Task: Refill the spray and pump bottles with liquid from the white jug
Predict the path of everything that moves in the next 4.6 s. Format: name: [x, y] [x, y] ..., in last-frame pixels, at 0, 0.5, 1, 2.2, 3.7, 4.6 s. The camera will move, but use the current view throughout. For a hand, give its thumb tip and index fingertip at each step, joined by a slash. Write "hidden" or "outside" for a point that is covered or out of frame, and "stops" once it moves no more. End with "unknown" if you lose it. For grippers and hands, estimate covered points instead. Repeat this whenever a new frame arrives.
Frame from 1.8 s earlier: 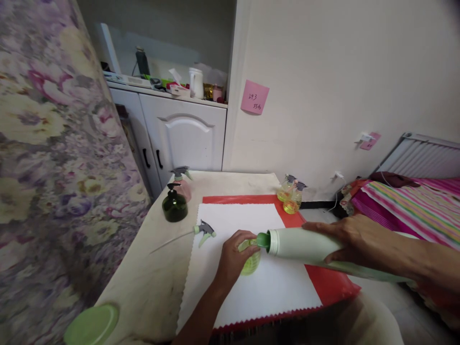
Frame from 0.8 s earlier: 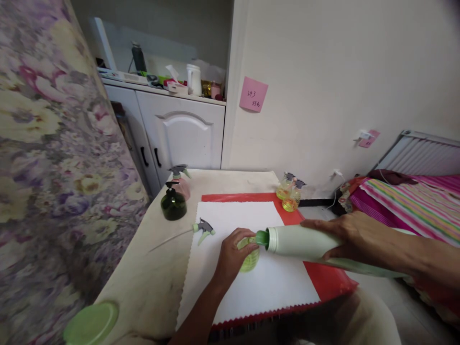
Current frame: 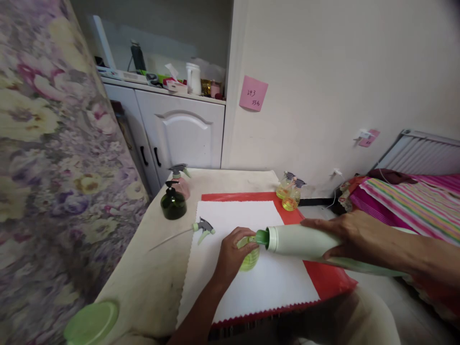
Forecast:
white detergent jug with green spout: [326, 247] [326, 247] [326, 247] [326, 246] [327, 259] [277, 208]
right hand: [325, 251]/[304, 224] [324, 250]/[303, 223] [324, 251]/[303, 223] [326, 249]/[303, 222] [322, 258]/[305, 230] [289, 207]/[296, 192]

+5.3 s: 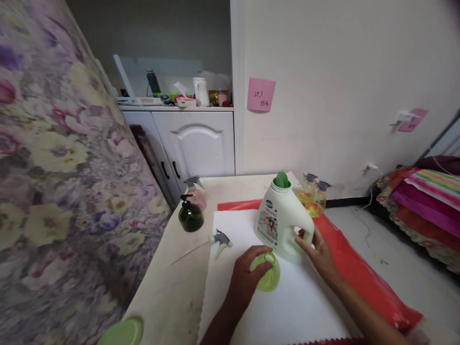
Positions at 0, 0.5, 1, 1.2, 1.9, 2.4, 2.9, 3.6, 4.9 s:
round yellow-green spray bottle: [267, 272] [266, 270] [266, 270] [266, 270] [266, 270] [266, 270] [266, 270] [273, 278] [304, 309]
gray and green spray trigger head with tube: [221, 239] [224, 240] [219, 237] [214, 234] [250, 216] [266, 215] [266, 243] [266, 252] [304, 282]
left hand: [269, 264]/[271, 252] [226, 242]/[233, 237] [214, 242]/[218, 236] [211, 241]/[209, 233] [271, 242]/[251, 220] [285, 236]/[264, 217] [281, 256]/[264, 241] [282, 268]/[267, 250] [318, 296]/[301, 278]
right hand: [298, 237]/[302, 223] [309, 289]/[301, 270] [302, 293]/[293, 277] [301, 292]/[293, 273] [311, 307]/[298, 288] [309, 307]/[296, 289] [290, 298]/[285, 266] [272, 302]/[270, 258] [304, 334]/[295, 279]

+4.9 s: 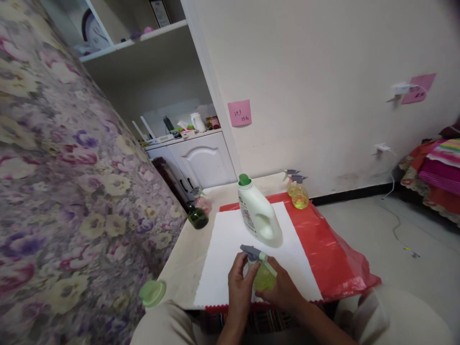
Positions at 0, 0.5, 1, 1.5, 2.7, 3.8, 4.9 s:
right hand: [261, 293]/[259, 256] [261, 293]/[259, 255] [262, 293]/[260, 255] [261, 297]/[260, 252] [254, 266]/[254, 256] [253, 269]/[250, 253] [254, 269]/[252, 251]

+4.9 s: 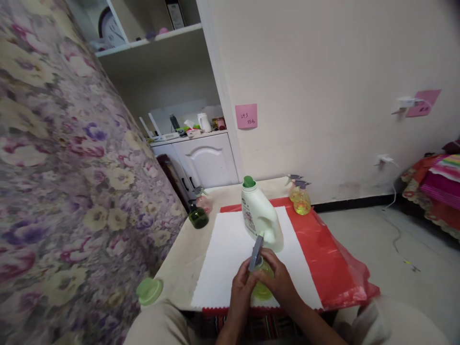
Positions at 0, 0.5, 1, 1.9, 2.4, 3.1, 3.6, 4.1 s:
round yellow-green spray bottle: [263, 284] [261, 280] [270, 277] [267, 269] [269, 271] [274, 268] [274, 268] [302, 232]
gray and green spray trigger head with tube: [257, 252] [255, 252] [252, 253] [259, 245] [262, 245] [269, 243] [270, 242] [306, 206]
left hand: [256, 271]/[256, 257] [258, 285]/[256, 265] [266, 283]/[261, 256] [268, 278]/[257, 253] [262, 279]/[255, 257] [240, 265]/[241, 256] [239, 266]/[237, 255] [238, 265]/[236, 255]
right hand: [256, 272]/[254, 254] [258, 298]/[261, 261] [275, 301]/[265, 261] [270, 280]/[270, 253] [271, 286]/[271, 252] [272, 282]/[276, 246] [269, 278]/[276, 249] [296, 237]/[305, 217]

